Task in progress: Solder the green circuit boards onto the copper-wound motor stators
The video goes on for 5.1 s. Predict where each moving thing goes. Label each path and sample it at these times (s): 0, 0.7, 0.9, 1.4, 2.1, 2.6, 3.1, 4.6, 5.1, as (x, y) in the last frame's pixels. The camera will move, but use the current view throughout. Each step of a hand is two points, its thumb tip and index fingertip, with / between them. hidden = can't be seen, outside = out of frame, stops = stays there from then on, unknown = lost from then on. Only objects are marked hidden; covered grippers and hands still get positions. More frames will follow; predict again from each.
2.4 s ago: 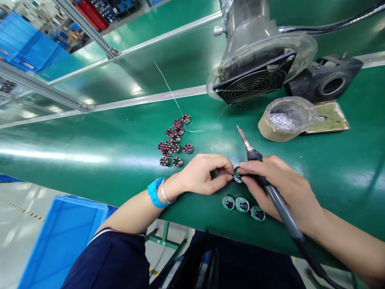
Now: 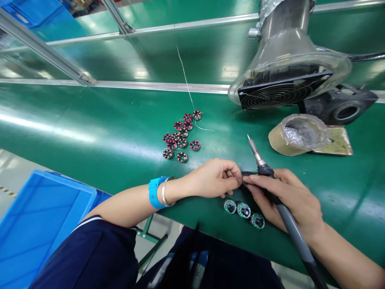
soldering iron: (279, 204) (280, 201) (279, 200) (288, 203) (309, 214) (307, 213) (309, 217) (299, 201) (285, 197)
left hand: (240, 186)/(241, 183) (239, 186)/(239, 187) (239, 186)/(238, 187) (237, 184)/(238, 186) (237, 184)/(238, 185) (237, 183)/(239, 186) (237, 184)/(239, 186) (235, 183)/(238, 186) (231, 169)/(232, 172)
right hand: (254, 186)/(249, 176) (255, 187)/(251, 173) (253, 187)/(249, 175) (263, 188)/(257, 174) (299, 212)/(288, 200) (297, 211)/(285, 202) (302, 212)/(291, 204) (270, 186)/(268, 173) (258, 186)/(256, 174)

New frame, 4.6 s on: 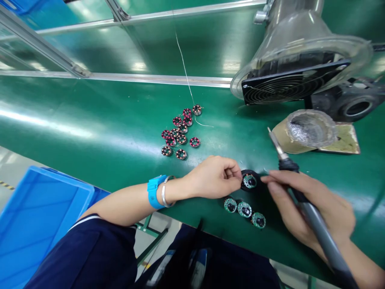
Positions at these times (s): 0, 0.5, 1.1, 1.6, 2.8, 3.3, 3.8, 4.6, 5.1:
soldering iron: (304, 202) (289, 197) (342, 211) (333, 242) (359, 208) (328, 227) (316, 225) (312, 224) (319, 227)
solder wire: (193, 103) (193, 103) (192, 98) (198, 133) (199, 101) stops
left hand: (236, 182)/(239, 184) (232, 168)/(233, 170) (208, 129)/(209, 132) (236, 182)/(227, 184) (235, 183)/(237, 181) (234, 183)/(238, 185) stops
right hand: (273, 186)/(271, 172) (260, 185)/(258, 173) (303, 189)/(314, 166) (311, 229)/(301, 220) (310, 191)/(317, 177) (311, 217)/(300, 211) (303, 215)/(291, 209) (300, 217)/(285, 209) (306, 217)/(292, 209)

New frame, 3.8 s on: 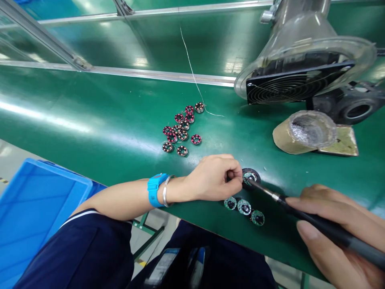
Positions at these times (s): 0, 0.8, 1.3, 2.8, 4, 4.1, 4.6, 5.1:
soldering iron: (316, 222) (312, 221) (319, 223) (286, 193) (315, 208) (316, 213) (309, 215) (310, 217)
left hand: (236, 180)/(239, 183) (236, 179)/(238, 183) (236, 179)/(238, 182) (242, 176)/(242, 175) (237, 178)/(239, 181) stops
right hand: (303, 212)/(292, 206) (300, 213)/(286, 205) (306, 214)/(293, 206) (255, 182)/(260, 168) (299, 202)/(291, 181) (308, 211)/(289, 194) (297, 211)/(283, 201) (302, 212)/(286, 202)

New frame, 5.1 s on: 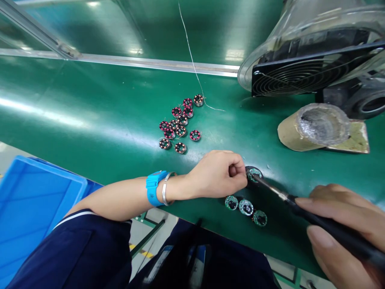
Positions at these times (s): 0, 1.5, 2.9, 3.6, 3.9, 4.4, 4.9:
soldering iron: (324, 225) (289, 200) (312, 194) (291, 193) (289, 198) (288, 202) (284, 201)
stator with green circuit board: (254, 175) (256, 176) (268, 176) (255, 175) (255, 176) (254, 177) (226, 190)
left hand: (239, 177)/(241, 181) (249, 174)/(247, 175) (255, 179)/(257, 175) (246, 176)/(249, 171) (247, 179)/(253, 183) (249, 182)/(248, 182) (217, 203)/(230, 186)
right hand: (312, 218)/(296, 207) (258, 183)/(258, 170) (269, 181)/(275, 167) (257, 182)/(260, 167) (258, 182)/(257, 169) (263, 185)/(260, 173) (264, 186)/(258, 174)

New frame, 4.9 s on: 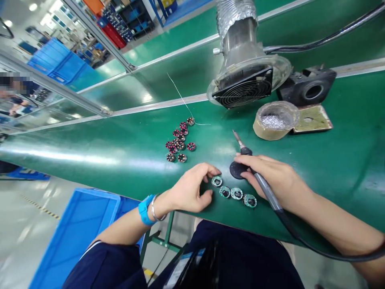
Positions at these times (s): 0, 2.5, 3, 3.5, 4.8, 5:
soldering iron: (260, 179) (281, 162) (281, 157) (276, 159) outside outside
red copper-wound stator: hidden outside outside outside (309, 182) (306, 181)
left hand: (212, 193)/(219, 177) (186, 80)/(179, 84) (189, 68)/(189, 70) (181, 68)/(171, 58) (342, 195)/(321, 182) (337, 193)/(319, 180)
right hand: (246, 172)/(235, 162) (273, 152)/(261, 138) (275, 146)/(266, 133) (273, 144)/(257, 135) (318, 199)/(367, 168) (315, 200)/(365, 169)

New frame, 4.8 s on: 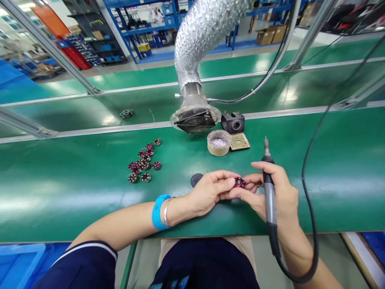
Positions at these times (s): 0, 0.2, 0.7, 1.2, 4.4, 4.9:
solder wire: (152, 116) (152, 116) (152, 116) (152, 116) (120, 123) (112, 121)
red copper-wound stator: (239, 183) (237, 183) (235, 188) (230, 192) hidden hidden
left hand: (240, 181)/(238, 179) (238, 180)/(238, 178) (240, 191)/(240, 184) (233, 195)/(235, 188) (137, 126)/(136, 123) (126, 123)/(124, 119)
right hand: (232, 187)/(252, 166) (230, 188)/(251, 166) (240, 185)/(251, 172) (248, 189)/(254, 179) unknown

